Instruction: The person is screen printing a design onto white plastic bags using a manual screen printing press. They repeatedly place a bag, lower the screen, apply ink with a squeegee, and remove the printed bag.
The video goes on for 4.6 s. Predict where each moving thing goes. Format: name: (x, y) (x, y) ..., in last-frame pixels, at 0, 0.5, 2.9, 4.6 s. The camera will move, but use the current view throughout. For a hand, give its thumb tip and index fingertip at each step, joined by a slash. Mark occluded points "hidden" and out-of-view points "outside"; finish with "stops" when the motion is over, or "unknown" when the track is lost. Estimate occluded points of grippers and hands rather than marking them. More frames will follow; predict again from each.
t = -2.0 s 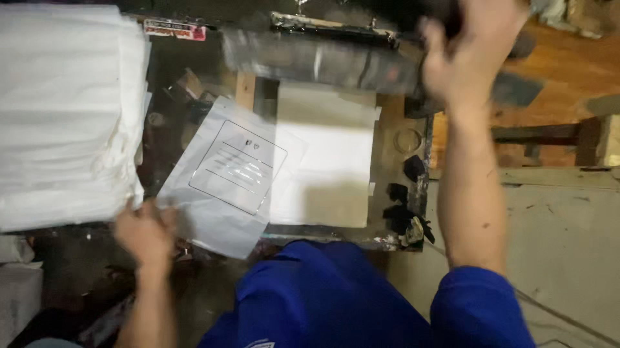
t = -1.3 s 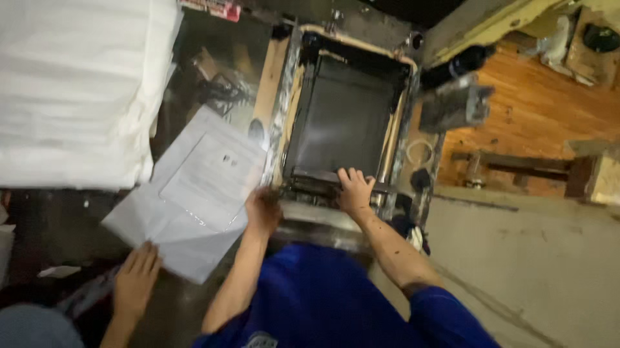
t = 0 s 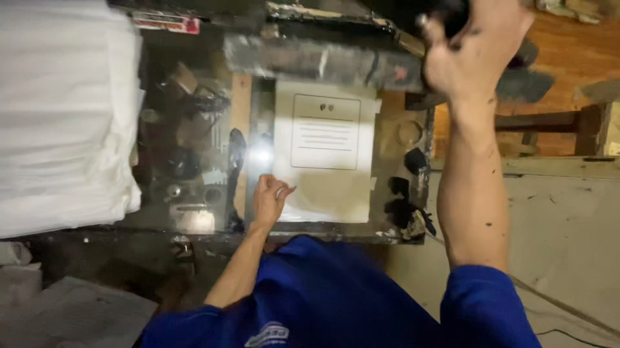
hinged screen printing frame: (378, 53) (382, 27) hidden outside
black squeegee: (446, 17) outside hidden outside
white plastic bag: (325, 152) (217, 159) hidden hidden
white plastic bag: hidden (327, 143) (196, 145) (194, 147)
left hand: (292, 188)/(287, 189) (153, 201)/(135, 189) (163, 201)/(154, 193) (319, 82)/(311, 76)
right hand: (428, 19)/outside outside unknown

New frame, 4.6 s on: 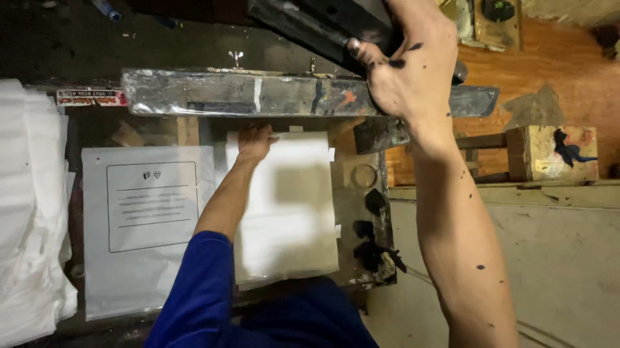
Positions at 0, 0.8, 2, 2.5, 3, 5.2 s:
hinged screen printing frame: (310, 94) (282, 175) (287, 189) (290, 193) (294, 198) hidden
black squeegee: (339, 29) (302, 224) (325, 209) (325, 209) (324, 210) hidden
white plastic bag: (286, 208) outside outside (275, 196) (152, 250) hidden
white plastic bag: hidden hidden hidden hidden (286, 294) (203, 205)
left hand: (277, 138)/(268, 133) (235, 272)/(242, 269) (264, 267)/(241, 253) (213, 261)/(219, 257) (198, 290)/(194, 274) (145, 276)/(150, 264)
right hand: (355, 48)/(370, 6) (305, 235)/(299, 210) (346, 232)/(341, 210) unknown

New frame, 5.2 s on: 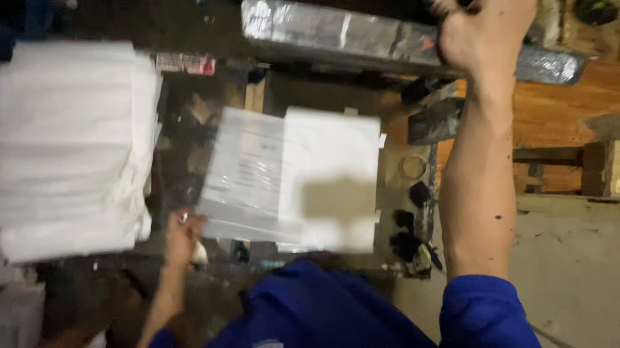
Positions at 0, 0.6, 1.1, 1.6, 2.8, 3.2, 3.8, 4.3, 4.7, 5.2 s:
hinged screen printing frame: hidden (324, 155) (328, 154) (321, 154) hidden (386, 33) (315, 158) (322, 153) (318, 147) (345, 141)
black squeegee: hidden (327, 196) (331, 107) (330, 222) hidden outside (327, 194) (322, 107) (320, 197) (372, 100)
white plastic bag: (254, 176) (189, 193) (189, 193) (189, 193) (189, 193) (189, 193) (189, 193) hidden hidden hidden
white plastic bag: (334, 180) (334, 180) hidden hidden (195, 134) (19, 193) (22, 274) (22, 274) hidden hidden
white plastic bag: hidden hidden hidden hidden (321, 247) (321, 247) (321, 247) (321, 247) (321, 247) (318, 195)
left hand: (199, 229)/(204, 220) (260, 232)/(264, 234) (258, 232)/(262, 235) (261, 241)/(258, 246) (124, 146)/(125, 131) outside (262, 237)/(267, 238) (266, 242)/(262, 249) (268, 242)/(273, 242) (281, 233)/(274, 229)

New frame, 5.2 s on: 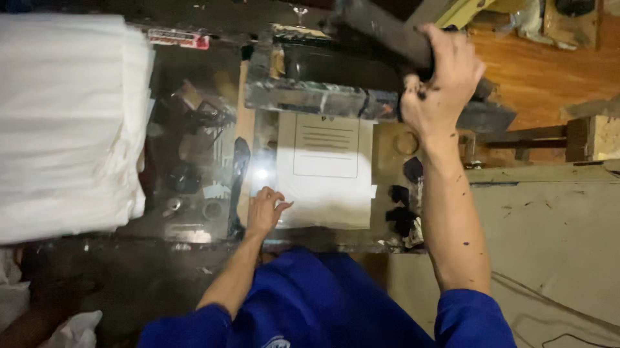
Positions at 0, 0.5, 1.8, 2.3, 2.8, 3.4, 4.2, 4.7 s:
hinged screen printing frame: (373, 85) outside (317, 122) (323, 110) outside (327, 115) (320, 114) (319, 124)
black squeegee: (402, 41) outside (324, 74) (353, 134) outside (349, 133) (321, 170) (330, 94)
white plastic bag: (325, 169) (241, 156) (197, 146) (197, 146) (197, 146) hidden hidden hidden
white plastic bag: hidden (327, 132) (327, 132) (327, 132) (320, 141) (198, 163) hidden hidden
left hand: (290, 205)/(284, 201) (179, 194)/(174, 189) (271, 200)/(270, 204) (289, 193)/(266, 177) (266, 180)/(274, 170) (262, 209)/(249, 185) (262, 209)/(262, 214) (265, 212)/(264, 218)
right hand: (412, 86)/(422, 32) outside (338, 91)/(337, 72) (365, 155)/(372, 133) outside (361, 145)/(366, 123) (333, 175)/(326, 154) (338, 110)/(334, 90)

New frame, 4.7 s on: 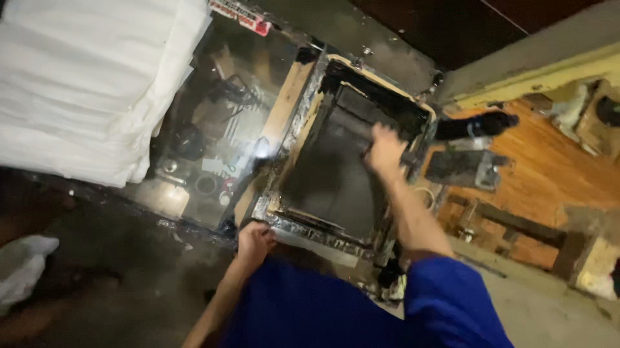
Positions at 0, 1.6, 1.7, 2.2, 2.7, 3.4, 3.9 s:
hinged screen printing frame: (347, 157) (483, 115) (479, 115) (469, 110) (445, 150) (357, 149) (355, 157)
black squeegee: (368, 130) (564, 105) (558, 103) (543, 106) (510, 141) (347, 188) (335, 214)
white plastic bag: hidden (341, 186) (340, 188) (341, 177) (342, 186) (320, 242) (320, 242)
left hand: (264, 223)/(260, 228) (311, 195)/(293, 180) (308, 188)/(298, 184) (307, 180)/(292, 172) (313, 195)/(295, 173) (271, 213)/(274, 212) (274, 223)/(270, 230)
right hand: (370, 149)/(374, 128) (536, 89)/(577, 98) (533, 83)/(567, 126) (533, 88)/(568, 100) (495, 150)/(536, 130) (352, 185)/(352, 169) (343, 221)/(349, 196)

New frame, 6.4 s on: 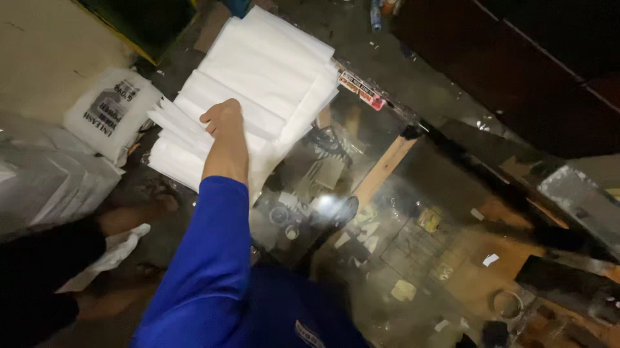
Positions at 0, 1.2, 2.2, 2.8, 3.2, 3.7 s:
hinged screen printing frame: hidden hidden hidden hidden (549, 211) (574, 285)
bunch of white plastic bags: (250, 92) (249, 112) (253, 112) (216, 115) (227, 148) outside
left hand: (233, 109)/(208, 122) (206, 123)/(179, 120) (215, 135)/(190, 126) (192, 127)/(151, 117) (197, 183)/(203, 180) (239, 226)/(221, 202)

